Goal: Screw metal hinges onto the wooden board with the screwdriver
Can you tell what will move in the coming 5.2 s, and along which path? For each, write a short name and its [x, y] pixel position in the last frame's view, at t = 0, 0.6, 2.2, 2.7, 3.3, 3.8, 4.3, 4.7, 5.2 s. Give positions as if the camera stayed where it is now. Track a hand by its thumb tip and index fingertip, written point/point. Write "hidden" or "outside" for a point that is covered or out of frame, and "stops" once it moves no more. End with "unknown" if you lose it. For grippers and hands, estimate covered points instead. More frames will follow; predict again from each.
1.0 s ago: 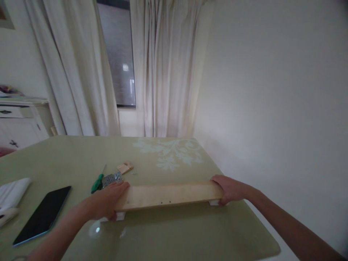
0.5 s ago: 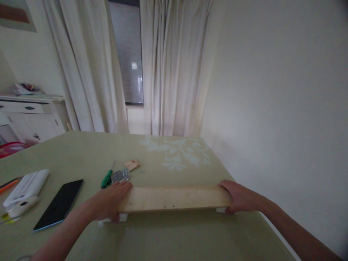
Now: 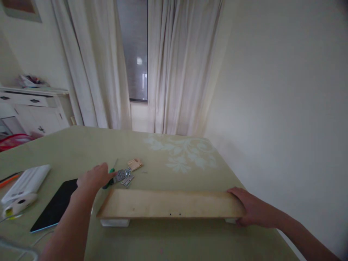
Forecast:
green-handled screwdriver: [112, 172] [110, 169] hidden hidden [218, 214] [222, 215] [222, 217] [219, 216] [218, 215]
small metal hinge: hidden hidden hidden [115, 175] [127, 162] [179, 215] [178, 215] [177, 217] [176, 214]
left hand: [116, 170]/[107, 171] [106, 177]/[102, 177] [122, 177]/[121, 173] [110, 180]/[113, 173] [128, 159]/[127, 160] [175, 211]/[175, 212] [173, 221]/[179, 217] [173, 227]/[179, 223] [172, 218]/[175, 214]

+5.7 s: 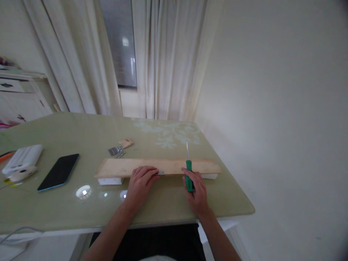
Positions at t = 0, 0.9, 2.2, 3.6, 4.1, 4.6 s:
green-handled screwdriver: [189, 166] [187, 139] [195, 129] [163, 146] [162, 150] [159, 151]
left hand: [157, 174]/[158, 171] [132, 147]/[133, 146] [154, 168]/[156, 167] [155, 171]/[156, 171] [156, 173]/[156, 166] [157, 174]/[157, 164]
right hand: [186, 181]/[183, 171] [181, 140]/[184, 133] [196, 121]/[201, 111] [158, 148]/[157, 138] [158, 145]/[153, 136] [151, 141]/[158, 141]

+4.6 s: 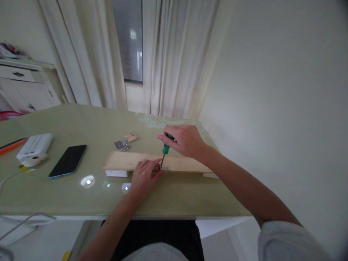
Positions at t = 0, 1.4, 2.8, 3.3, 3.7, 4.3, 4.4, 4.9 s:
right hand: [160, 137]/[166, 137] [157, 144]/[164, 137] [165, 147]/[167, 137] [162, 146]/[167, 137] [164, 148]/[164, 138] [165, 149]/[159, 143] [158, 146]/[162, 141] [157, 145]/[166, 139]

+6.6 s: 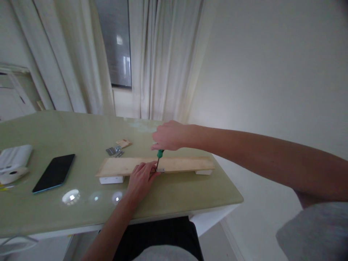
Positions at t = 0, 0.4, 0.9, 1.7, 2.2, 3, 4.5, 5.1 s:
right hand: [154, 149]/[158, 143] [157, 147]/[159, 141] [156, 154]/[163, 142] [155, 148]/[160, 142] [154, 150]/[160, 142] [157, 151]/[160, 142] [165, 156]/[158, 151] [162, 156]/[166, 150]

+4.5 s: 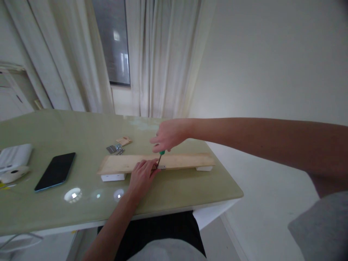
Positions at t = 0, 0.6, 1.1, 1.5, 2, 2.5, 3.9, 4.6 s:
right hand: [166, 152]/[159, 148] [163, 152]/[167, 147] [165, 155]/[170, 150] [164, 153]/[170, 150] [165, 154]/[171, 148] [164, 154]/[167, 149] [166, 150]/[162, 148] [163, 155]/[166, 147]

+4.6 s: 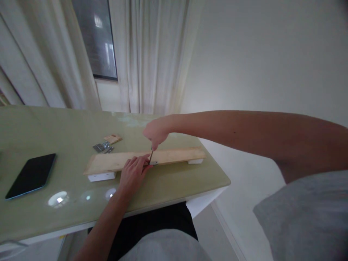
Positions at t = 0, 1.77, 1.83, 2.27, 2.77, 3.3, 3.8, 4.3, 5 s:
green-handled screwdriver: [153, 146] [181, 163] [181, 163] [183, 162] [183, 161] [183, 162] [183, 162] [182, 162] [174, 131]
small metal screw: hidden hidden hidden [104, 144] [113, 137] [156, 159] [157, 159] [158, 162] [156, 163]
left hand: [150, 164]/[150, 157] [110, 134]/[103, 138] [110, 135]/[103, 138] [106, 146]/[102, 147] [114, 139]/[111, 140] [153, 159]/[154, 161] [154, 160]/[155, 163] [157, 162]/[157, 164] [155, 171]/[163, 154]
right hand: [155, 151]/[157, 143] [181, 163]/[181, 171] [181, 164]/[181, 171] [183, 163]/[183, 171] [183, 162]/[182, 170] [183, 163]/[182, 170] [183, 163]/[183, 171] [182, 163]/[181, 168] [169, 130]/[174, 125]

